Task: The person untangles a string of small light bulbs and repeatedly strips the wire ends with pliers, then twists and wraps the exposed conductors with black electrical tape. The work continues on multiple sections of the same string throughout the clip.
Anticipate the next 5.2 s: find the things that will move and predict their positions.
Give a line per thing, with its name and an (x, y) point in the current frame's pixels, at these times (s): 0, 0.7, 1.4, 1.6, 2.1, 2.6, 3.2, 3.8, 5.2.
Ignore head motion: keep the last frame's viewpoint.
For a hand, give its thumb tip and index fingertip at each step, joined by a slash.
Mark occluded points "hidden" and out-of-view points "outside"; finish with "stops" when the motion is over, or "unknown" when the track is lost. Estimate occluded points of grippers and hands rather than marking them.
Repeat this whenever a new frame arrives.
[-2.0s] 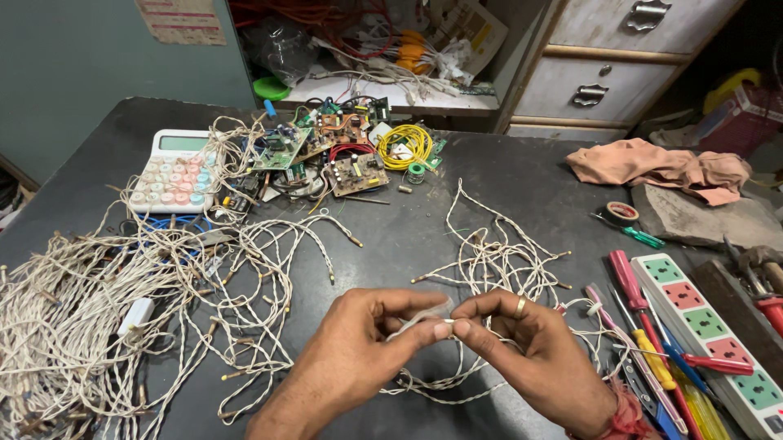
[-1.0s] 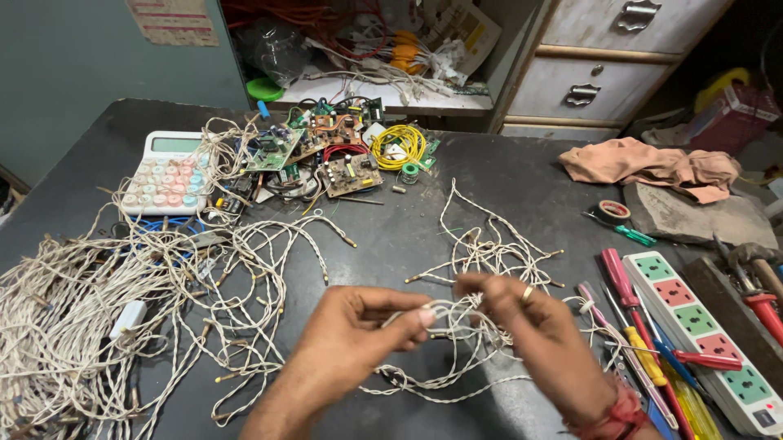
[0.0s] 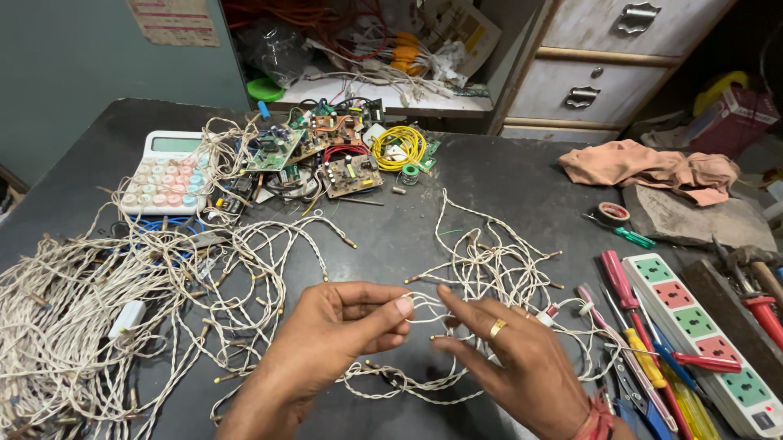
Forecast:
white twisted string of small lights: (434, 308) (445, 322) (441, 314) (440, 314) (446, 314) (442, 316) (481, 290) (486, 329) (464, 280)
black electrical tape roll: (612, 215) (612, 215) (612, 215) (612, 215) (612, 215) (612, 215) (612, 215) (638, 236) (433, 337)
left hand: (402, 307)/(407, 304) (435, 336)/(439, 315) (432, 358)/(430, 297) (434, 355)/(426, 294) (434, 331)/(434, 302) (433, 327)/(433, 305) (429, 339)/(428, 342) (422, 348)/(410, 359) (412, 289)/(410, 295)
right hand: (446, 351)/(443, 290) (463, 342)/(447, 318) (469, 324)/(455, 306) (469, 323)/(455, 306) (470, 323)/(455, 307) (463, 335)/(440, 299) (456, 347)/(439, 327) (627, 236)/(637, 235) (451, 367)/(455, 345)

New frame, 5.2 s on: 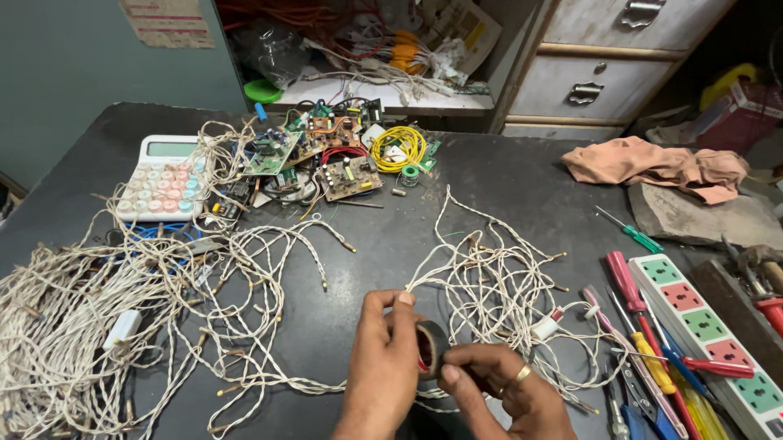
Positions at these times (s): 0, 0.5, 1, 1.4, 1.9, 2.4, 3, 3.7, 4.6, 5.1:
white twisted string of small lights: (462, 287) (462, 286) (460, 284) (464, 289) (466, 293) (463, 288) (471, 307) (476, 320) (471, 314) (474, 320)
black electrical tape roll: (429, 350) (444, 357) (433, 364) (436, 366) (433, 369) (431, 372) (459, 340) hidden (460, 372) (464, 377)
left hand: (409, 297)/(408, 303) (419, 295)/(426, 303) (415, 289)/(429, 294) (429, 300)/(428, 304) (429, 311)/(429, 317) (419, 301)/(427, 308) (445, 327)/(449, 324) (460, 348)/(463, 327) (459, 336)/(457, 333) (458, 348)/(462, 359)
right hand: (451, 377)/(455, 354) (447, 393)/(465, 363) (446, 400)/(443, 370) (454, 393)/(443, 360) (451, 393)/(457, 382) (436, 403)/(443, 383) (481, 352)/(466, 344) (480, 349)/(467, 348) (476, 352)/(470, 333) (476, 365)/(469, 341)

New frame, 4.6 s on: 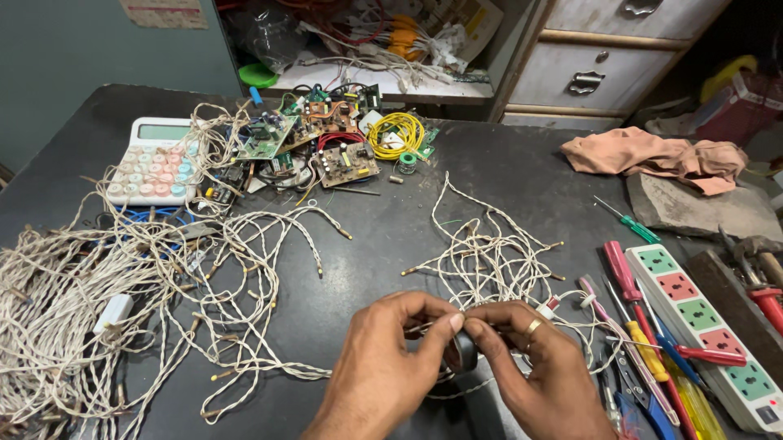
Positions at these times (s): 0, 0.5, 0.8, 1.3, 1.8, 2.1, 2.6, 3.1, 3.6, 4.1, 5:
white twisted string of small lights: (471, 296) (474, 302) (475, 301) (470, 296) (471, 303) (473, 303) (473, 307) (471, 304) (473, 305) (471, 308) (456, 266)
black electrical tape roll: (460, 351) (464, 355) (467, 341) (464, 348) (459, 345) (461, 348) (456, 347) (472, 344) (488, 335) (464, 352) (571, 266)
left hand: (458, 317)/(456, 314) (457, 329)/(461, 340) (464, 331)/(470, 321) (452, 323)/(449, 323) (450, 316)/(441, 312) (450, 317)/(442, 311) (454, 325)/(447, 325) (463, 331)/(459, 322) (448, 321)/(441, 315) (442, 332)/(435, 334) (412, 266)/(400, 272)
right hand: (475, 334)/(469, 315) (475, 346)/(469, 322) (486, 336)/(484, 313) (481, 339)/(474, 310) (473, 343)/(460, 345) (468, 345)/(464, 342) (465, 343)/(503, 297) (486, 338)/(484, 318) (481, 327)/(512, 317) (461, 346)/(459, 353) (489, 322)/(487, 302)

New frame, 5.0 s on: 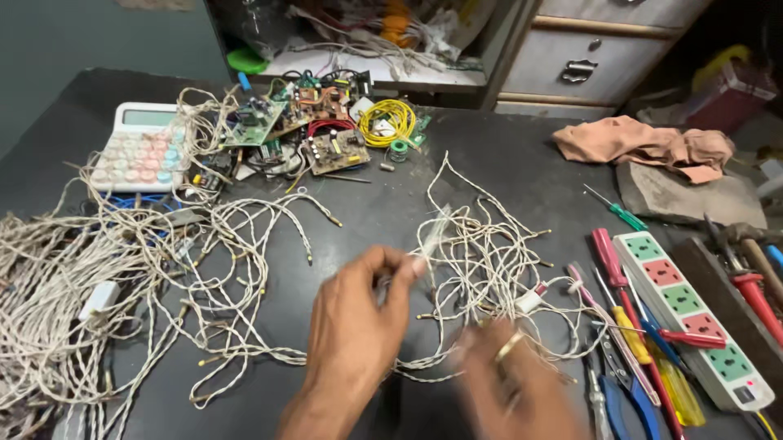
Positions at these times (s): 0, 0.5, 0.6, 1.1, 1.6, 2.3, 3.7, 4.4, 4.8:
white twisted string of small lights: (459, 263) (469, 289) (467, 286) (470, 297) (475, 297) (434, 259) (414, 241) (337, 306) (394, 290)
black electrical tape roll: (573, 265) (623, 224) (621, 225) (607, 228) stops
left hand: (415, 262)/(403, 269) (438, 299)/(433, 319) (437, 304)/(423, 320) (453, 304)/(454, 340) (350, 307)/(346, 274) (356, 285)/(352, 298) (138, 202)/(149, 208) (300, 283)/(299, 285) (299, 344)/(304, 322)
right hand: (492, 319)/(490, 299) (600, 216)/(610, 201) (585, 268)/(568, 237) (480, 338)/(471, 312) (545, 279)/(548, 266) (550, 247)/(575, 191) (560, 272)/(569, 272) (349, 351)/(341, 338) (459, 285)/(444, 287)

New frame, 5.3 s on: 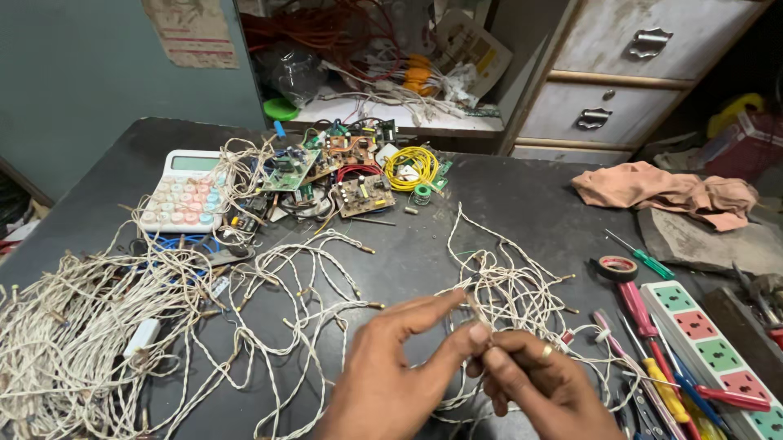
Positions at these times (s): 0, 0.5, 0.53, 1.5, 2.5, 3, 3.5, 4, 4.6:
white twisted string of small lights: (475, 312) (491, 320) (492, 320) (469, 323) (463, 325) (468, 331) (469, 325) (473, 328) (463, 328)
left hand: (475, 334)/(457, 297) (485, 352)/(488, 339) (483, 351)/(488, 339) (437, 334)/(440, 326) (450, 339)/(453, 335) (463, 363)/(468, 363) (460, 336)/(462, 336) (469, 338)/(469, 345) (465, 344)/(452, 351)
right hand: (498, 359)/(485, 348) (486, 373)/(482, 354) (489, 370)/(487, 346) (615, 281)/(597, 273) (473, 354)/(462, 335) (485, 360)/(473, 348) (498, 347)/(491, 314) (498, 341)/(488, 333) (485, 353)/(479, 347)

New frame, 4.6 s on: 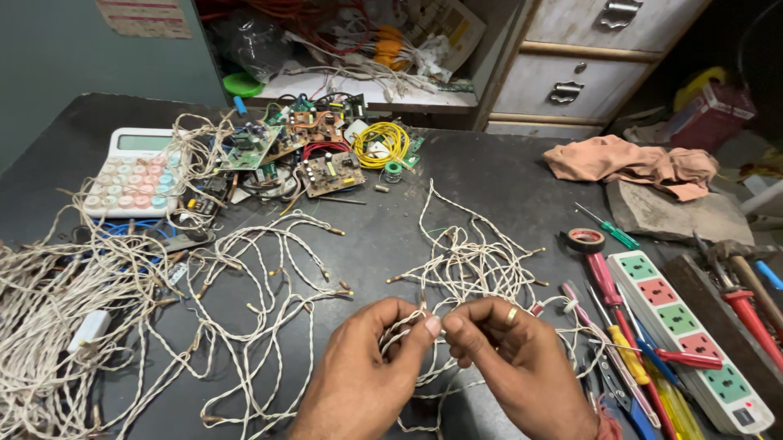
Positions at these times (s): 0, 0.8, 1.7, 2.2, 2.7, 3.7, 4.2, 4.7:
white twisted string of small lights: (434, 306) (455, 306) (441, 309) (430, 305) (416, 301) (427, 299) (441, 330) (455, 324)
blue-handled wire stripping pliers: (620, 394) (622, 405) (618, 411) (583, 367) (458, 347) (468, 331) (494, 319) (503, 314)
left hand: (435, 322)/(424, 329) (434, 312)/(415, 316) (433, 316)/(414, 322) (420, 311)/(411, 309) (427, 306)/(416, 312) (425, 310)/(413, 316) (449, 352)/(435, 348) (454, 338)/(449, 330)
right hand: (457, 329)/(452, 324) (613, 434)/(643, 387) outside/(637, 390) (555, 382)/(543, 333) (475, 408)/(458, 388) (472, 386)/(466, 338) (463, 334)/(454, 324) (467, 320)/(466, 332)

